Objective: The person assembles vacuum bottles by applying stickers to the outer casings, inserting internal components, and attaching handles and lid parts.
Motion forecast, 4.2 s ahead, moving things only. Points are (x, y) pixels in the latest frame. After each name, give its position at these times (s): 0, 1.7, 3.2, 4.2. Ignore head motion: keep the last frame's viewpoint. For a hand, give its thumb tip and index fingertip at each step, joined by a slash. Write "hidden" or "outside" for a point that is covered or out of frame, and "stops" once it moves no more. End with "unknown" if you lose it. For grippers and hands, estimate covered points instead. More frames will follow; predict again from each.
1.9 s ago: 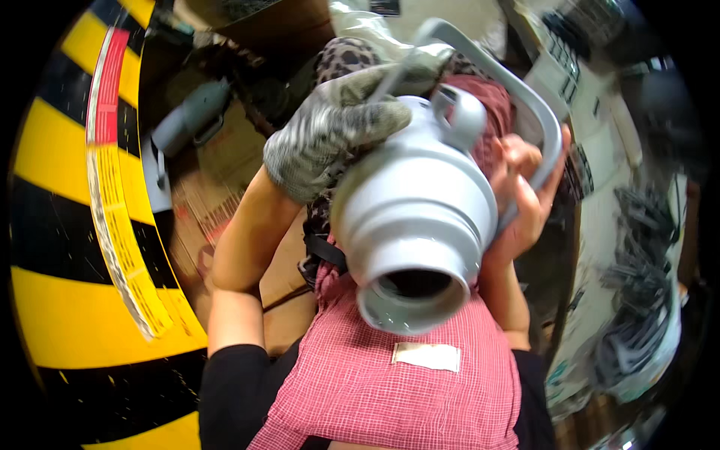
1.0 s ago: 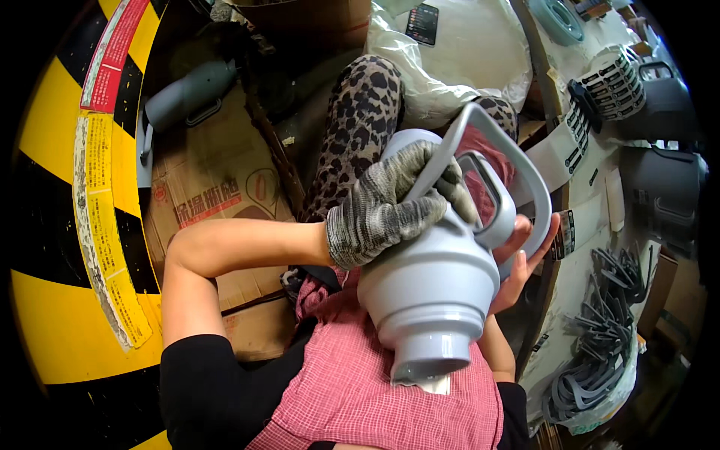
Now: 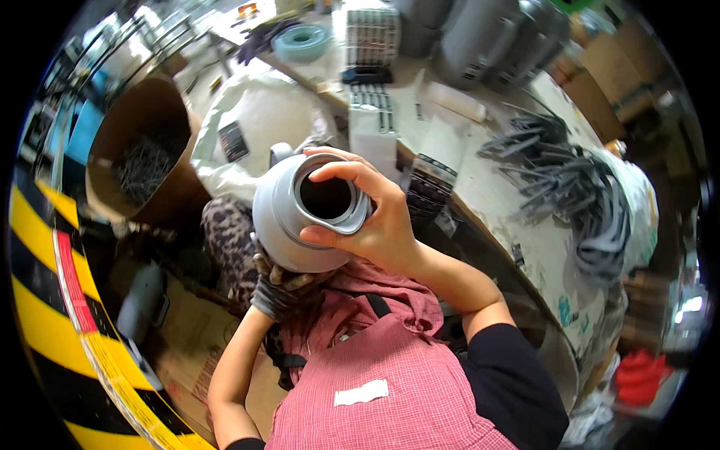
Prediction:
grey vacuum bottle casing: (142, 301) (142, 301) (170, 297) (283, 241)
grey plastic sprue stick: hidden hidden (129, 242) (258, 163)
left hand: (323, 269)/(330, 258) (181, 315)/(170, 323) (220, 329)/(209, 317) (252, 253)/(249, 146)

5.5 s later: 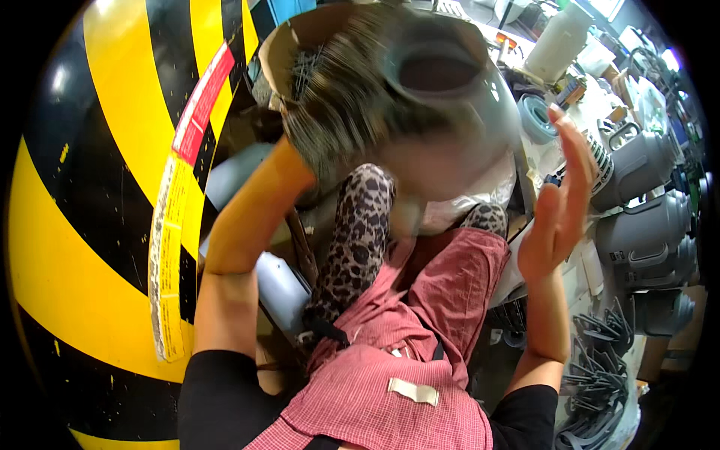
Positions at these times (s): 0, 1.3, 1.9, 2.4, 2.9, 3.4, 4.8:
grey vacuum bottle casing: (439, 118) (449, 246) (444, 271) (442, 260) (440, 263) (442, 267) (420, 256)
white sealing ring: hidden (466, 169) (446, 278) hidden hidden hidden hidden
left hand: (440, 93)/(423, 1) (439, 303)/(453, 261) (450, 279)/(438, 259) (451, 298)/(450, 242) (438, 284)/(443, 234) (441, 287)/(447, 263) (421, 187)/(422, 172)
right hand: (542, 185)/(544, 131) (470, 173)/(471, 175) (463, 266)/(455, 246) (460, 277)/(463, 259) (457, 270)/(457, 269) (451, 273)/(454, 270) (552, 317)/(555, 314)

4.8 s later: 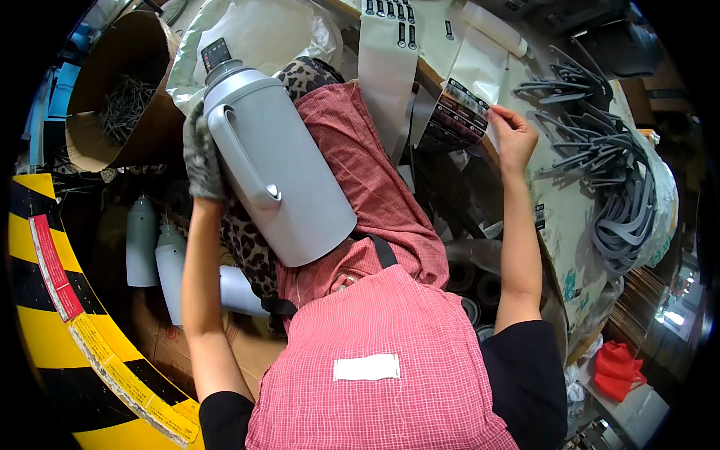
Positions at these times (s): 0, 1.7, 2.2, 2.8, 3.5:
grey vacuum bottle casing: (279, 166) (269, 169) (263, 190) (277, 183) (259, 176)
rectangular barcode sticker: (470, 97) (303, 228) hidden hidden hidden
narrow black sticker: hidden hidden (408, 40) (414, 41) (236, 138)
left hand: (208, 119)/(209, 102) (193, 155)/(196, 131) (181, 92)/(184, 90) (203, 82)/(204, 70) (180, 160)/(230, 142)
right hand: (491, 108)/(493, 104) (414, 27)/(410, 14) (401, 28)/(400, 19) (411, 31)/(409, 27) (247, 122)/(255, 120)

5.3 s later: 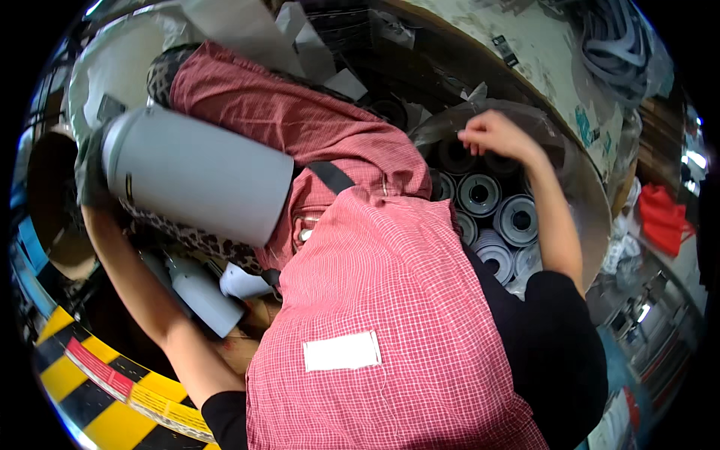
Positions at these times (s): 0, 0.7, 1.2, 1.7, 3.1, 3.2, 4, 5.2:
grey vacuum bottle casing: (197, 174) (161, 182) (202, 140) (204, 146) (171, 231) (169, 232) (120, 280) (155, 315)
narrow black sticker: (128, 186) (114, 262) (139, 260) (187, 255) (177, 284) (178, 287) hidden hidden
grey threaded bottle base: hidden hidden (454, 151) (277, 8) hidden hidden hidden hidden
left hand: (105, 150)/(101, 125) (74, 236)/(71, 215) (127, 217)/(124, 198) (184, 201)/(179, 183) (108, 307)/(83, 294) (110, 310)/(86, 299) (117, 361)/(97, 343) (236, 325)/(161, 357)
right hand: (460, 132)/(470, 144) (447, 219)/(428, 201) (467, 131)/(465, 117) (378, 161)/(364, 64) unknown

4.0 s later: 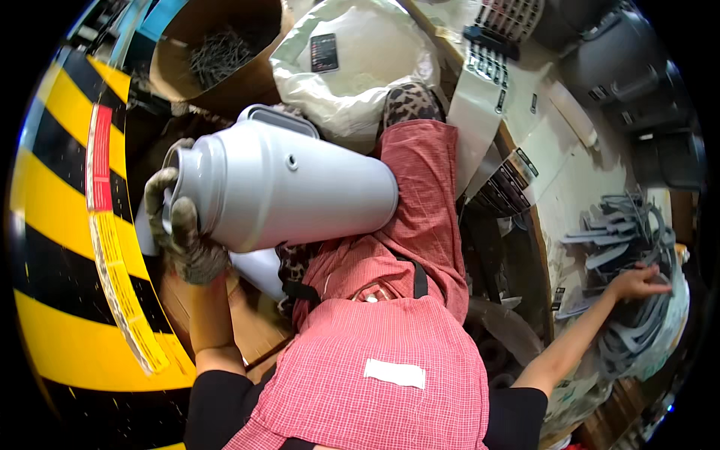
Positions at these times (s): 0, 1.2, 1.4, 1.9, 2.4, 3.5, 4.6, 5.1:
grey vacuum bottle casing: (281, 186) (305, 247) (308, 247) (325, 249) (349, 280) (332, 137) hidden hidden
grey U-shaped carry handle: hidden (442, 75) (419, 73) (341, 85) (314, 131) (163, 92) hidden hidden
left hand: (176, 203)/(173, 167) (340, 309)/(271, 271) (329, 303)/(257, 266) (285, 270)/(232, 188) (298, 241)/(296, 230) (244, 113)/(239, 99) (224, 238)/(219, 229) (235, 234)/(228, 231)
right hand: (655, 265)/(668, 286) (459, 147)/(474, 81) (436, 147)/(438, 88) (416, 158)/(424, 109) (428, 188)/(423, 151) (360, 88)/(344, 92) (592, 148)/(603, 145) (578, 107)/(576, 87)

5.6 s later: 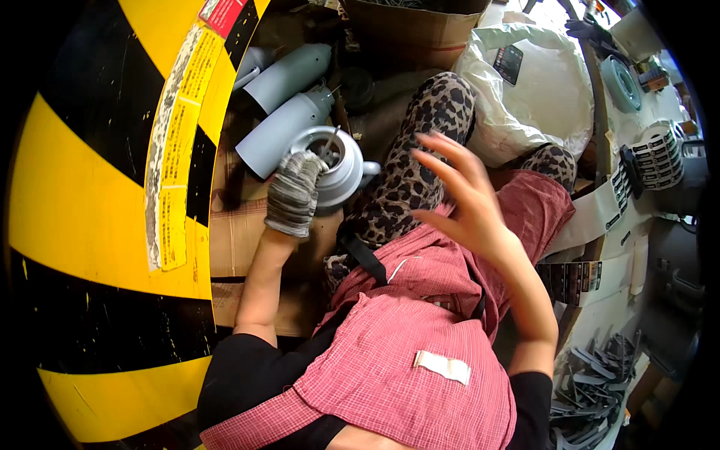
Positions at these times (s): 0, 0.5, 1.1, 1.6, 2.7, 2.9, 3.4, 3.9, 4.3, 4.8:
grey vacuum bottle casing: (328, 166) (361, 152) (420, 142) outside (528, 211) (530, 209) (518, 220) (522, 221) (533, 229) (551, 241)
white sealing ring: hidden hidden hidden hidden (555, 111) (544, 263) (501, 259) hidden hidden hidden
grey plastic sprue stick: (331, 139) (354, 205) (372, 268) outside hidden hidden hidden hidden hidden hidden
left hand: (315, 166)/(320, 164) (367, 172)/(355, 104) (409, 207)/(446, 151) outside (484, 275)/(533, 175) (508, 234)/(563, 201) (496, 255)/(513, 208) (515, 263)/(520, 194) (514, 243)/(529, 196) (511, 258)/(531, 242)
right hand: (426, 210)/(418, 152) (368, 216)/(338, 169) (391, 234)/(398, 201) (559, 113)/(568, 87) (573, 114)/(569, 102) (560, 238)/(555, 206) (532, 233)/(534, 206) (534, 252)/(537, 243) (530, 206)/(531, 204) (554, 272)/(544, 255)

